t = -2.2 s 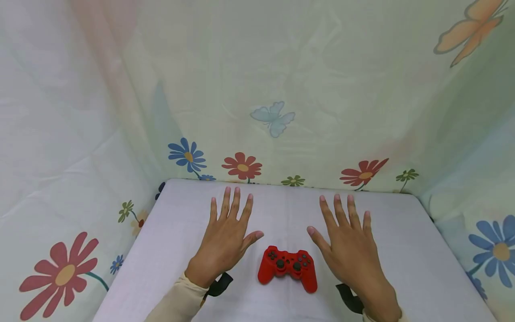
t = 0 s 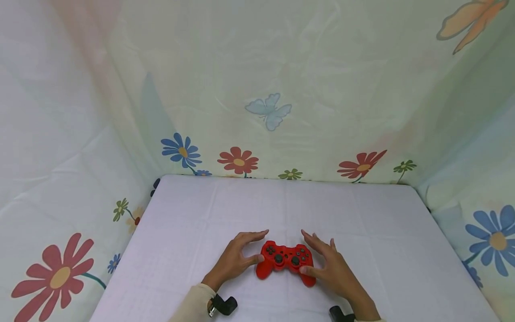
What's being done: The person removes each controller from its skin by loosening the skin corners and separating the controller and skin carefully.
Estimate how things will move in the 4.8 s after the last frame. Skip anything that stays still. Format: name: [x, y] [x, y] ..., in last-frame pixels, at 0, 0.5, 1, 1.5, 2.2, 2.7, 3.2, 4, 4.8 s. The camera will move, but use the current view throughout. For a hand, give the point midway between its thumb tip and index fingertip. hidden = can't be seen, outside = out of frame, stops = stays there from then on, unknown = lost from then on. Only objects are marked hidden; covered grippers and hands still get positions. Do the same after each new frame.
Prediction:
red game controller in a red silicone skin: [286, 259] [287, 258] [287, 258] [286, 256] [279, 245] [277, 245] [278, 246] [278, 252] [278, 254]
right hand: [310, 250] [309, 254] [310, 255] [309, 252] [303, 244] [301, 244] [302, 246] stops

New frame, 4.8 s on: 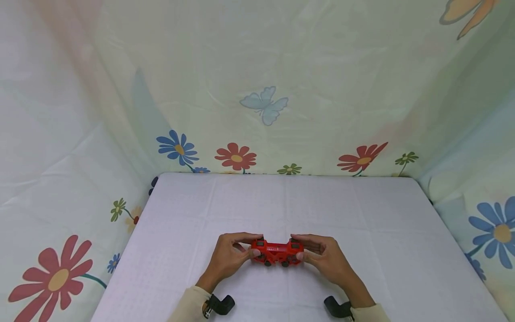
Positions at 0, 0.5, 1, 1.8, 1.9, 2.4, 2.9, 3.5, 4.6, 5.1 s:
left hand: [273, 243] [273, 243] [273, 246] [280, 256] stops
right hand: [304, 245] [305, 247] [303, 251] [302, 258] [302, 258] [301, 257] [293, 256] [295, 258] [299, 257] [304, 257]

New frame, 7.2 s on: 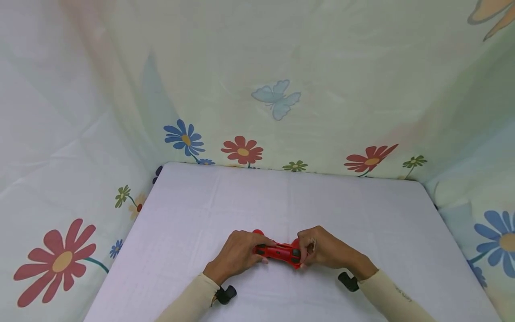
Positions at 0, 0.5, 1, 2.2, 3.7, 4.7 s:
left hand: [283, 254] [283, 254] [286, 251] [280, 253] [274, 250] [267, 257]
right hand: [312, 266] [300, 255] stops

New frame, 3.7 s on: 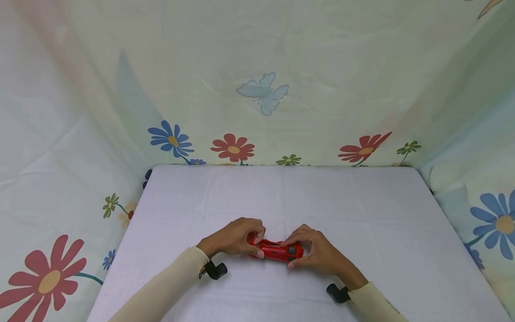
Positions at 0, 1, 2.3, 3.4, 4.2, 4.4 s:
red game controller in a red silicone skin: [275, 250] [274, 250] [273, 250] [273, 248] [272, 241] [272, 240]
left hand: [271, 250] [264, 258] [261, 256] [262, 250] [262, 240] [261, 238]
right hand: [295, 256] [295, 255] [295, 254] [297, 253] [307, 240] [304, 235]

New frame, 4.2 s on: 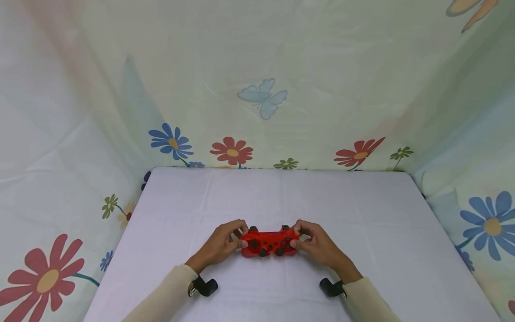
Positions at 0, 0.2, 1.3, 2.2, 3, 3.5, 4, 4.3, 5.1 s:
left hand: [260, 241] [259, 239] [260, 232] [264, 235] [264, 230] [264, 233] [263, 236] [262, 237] [268, 238]
right hand: [304, 241] [301, 236] [297, 228] [295, 229] [296, 228] [296, 234] [299, 237] [297, 238] [292, 240]

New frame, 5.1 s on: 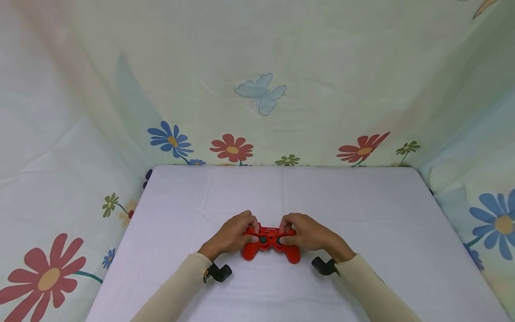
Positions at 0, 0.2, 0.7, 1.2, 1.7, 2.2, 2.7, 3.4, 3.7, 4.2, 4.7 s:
left hand: [269, 237] [269, 237] [271, 241] [270, 243] [273, 243] [274, 244] [275, 246] [276, 250] [275, 253] [273, 253] [266, 245]
right hand: [292, 238] [291, 242] [290, 243] [290, 243] [291, 244] [287, 243] [287, 243] [288, 253] [290, 255] [290, 253] [300, 244]

